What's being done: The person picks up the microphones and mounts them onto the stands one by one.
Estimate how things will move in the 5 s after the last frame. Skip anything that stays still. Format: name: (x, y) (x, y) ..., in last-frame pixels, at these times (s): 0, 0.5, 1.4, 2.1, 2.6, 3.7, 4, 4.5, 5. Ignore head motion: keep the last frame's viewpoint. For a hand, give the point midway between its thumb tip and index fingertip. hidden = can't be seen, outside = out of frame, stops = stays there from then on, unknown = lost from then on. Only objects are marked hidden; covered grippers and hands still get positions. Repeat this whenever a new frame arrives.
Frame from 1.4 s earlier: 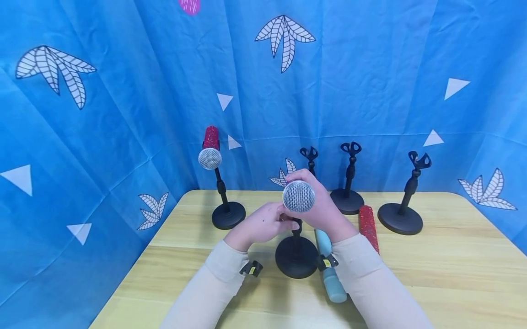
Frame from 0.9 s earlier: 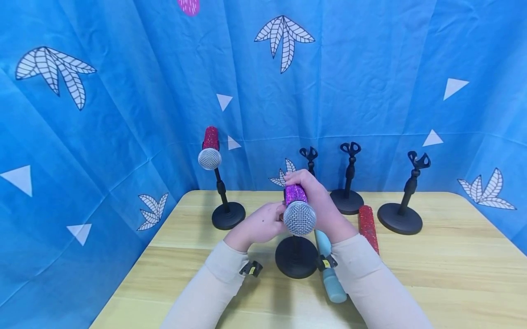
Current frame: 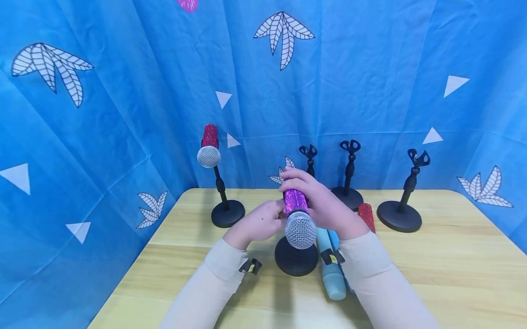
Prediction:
purple glitter microphone: (296, 207) (296, 209) (294, 202) (293, 201) (291, 199) stops
black microphone stand: (296, 254) (296, 258) (295, 253) (294, 253) (290, 254) (281, 252) stops
right hand: (282, 199) (282, 199) (281, 191) (298, 211) (289, 244) (284, 262) (283, 258) stops

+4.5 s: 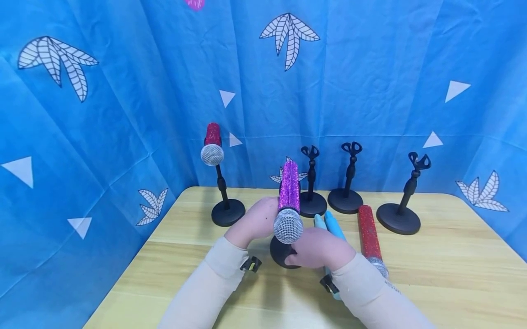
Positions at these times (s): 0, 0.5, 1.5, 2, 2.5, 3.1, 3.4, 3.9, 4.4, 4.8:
black microphone stand: (282, 251) (283, 251) (284, 251) (285, 249) (283, 253) (284, 251) (284, 251) (283, 251) (283, 248) (288, 236)

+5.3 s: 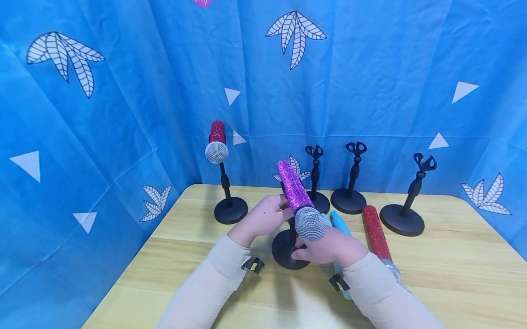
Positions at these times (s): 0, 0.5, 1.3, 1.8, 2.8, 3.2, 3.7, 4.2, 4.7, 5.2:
purple glitter microphone: (298, 196) (300, 196) (298, 196) (298, 197) (298, 196) (298, 196) (297, 196) (297, 188) (297, 173) (298, 175)
left hand: (296, 209) (297, 208) (295, 209) (297, 214) (293, 208) (291, 209) (292, 206) (289, 198) (291, 182) (291, 184)
right hand: (290, 256) (291, 257) (292, 252) (294, 252) (293, 237) (294, 227) (288, 208) (292, 215) (286, 215) (287, 209)

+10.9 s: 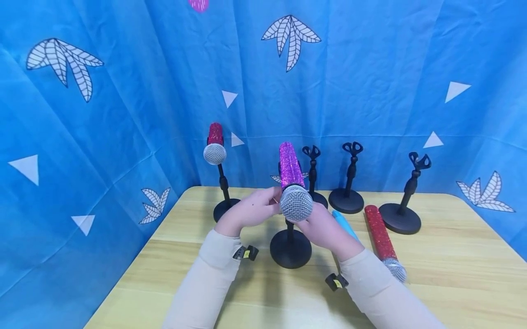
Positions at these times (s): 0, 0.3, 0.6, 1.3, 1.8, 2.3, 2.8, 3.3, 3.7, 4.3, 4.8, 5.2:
purple glitter microphone: (291, 178) (292, 178) (292, 178) (293, 178) (293, 178) (286, 174) (261, 154) (258, 146) stops
black microphone stand: (290, 230) (290, 231) (290, 236) (290, 239) (290, 231) (284, 225) (265, 198) (262, 187) stops
pale mint microphone: hidden hidden hidden (336, 241) (336, 241) (336, 241) (336, 241) (336, 241) (336, 241) (336, 241) (364, 264) (353, 265)
left hand: (283, 205) (288, 223) (290, 231) (290, 234) (281, 265) (279, 268) (261, 236) (258, 230) (260, 222) (286, 200) (302, 183) (309, 174)
right hand: (284, 213) (285, 211) (285, 211) (289, 232) (299, 268) (293, 271) (271, 238) (265, 227) (273, 221) (328, 232) (333, 243) (329, 245)

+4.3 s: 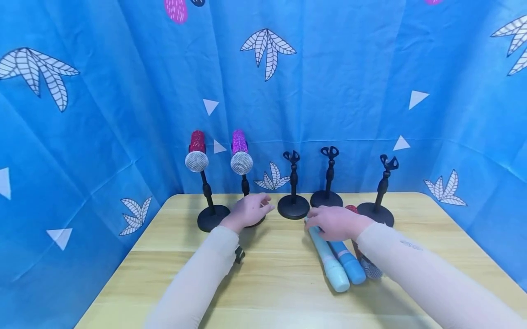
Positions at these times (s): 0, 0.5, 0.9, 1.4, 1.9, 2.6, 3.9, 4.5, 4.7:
pale mint microphone: (327, 256) (325, 256) (318, 257) (312, 246) (314, 219) (326, 172) (308, 172) (307, 179) (307, 180)
black microphone stand: (293, 185) (293, 185) (294, 185) (294, 185) (295, 193) (301, 215) (305, 236) stops
left hand: (269, 203) (284, 186) (290, 177) (293, 175) (296, 184) (304, 210) (309, 232) stops
right hand: (309, 232) (314, 242) (310, 244) (306, 237) (303, 222) (312, 184) (294, 196) (292, 201) (292, 201)

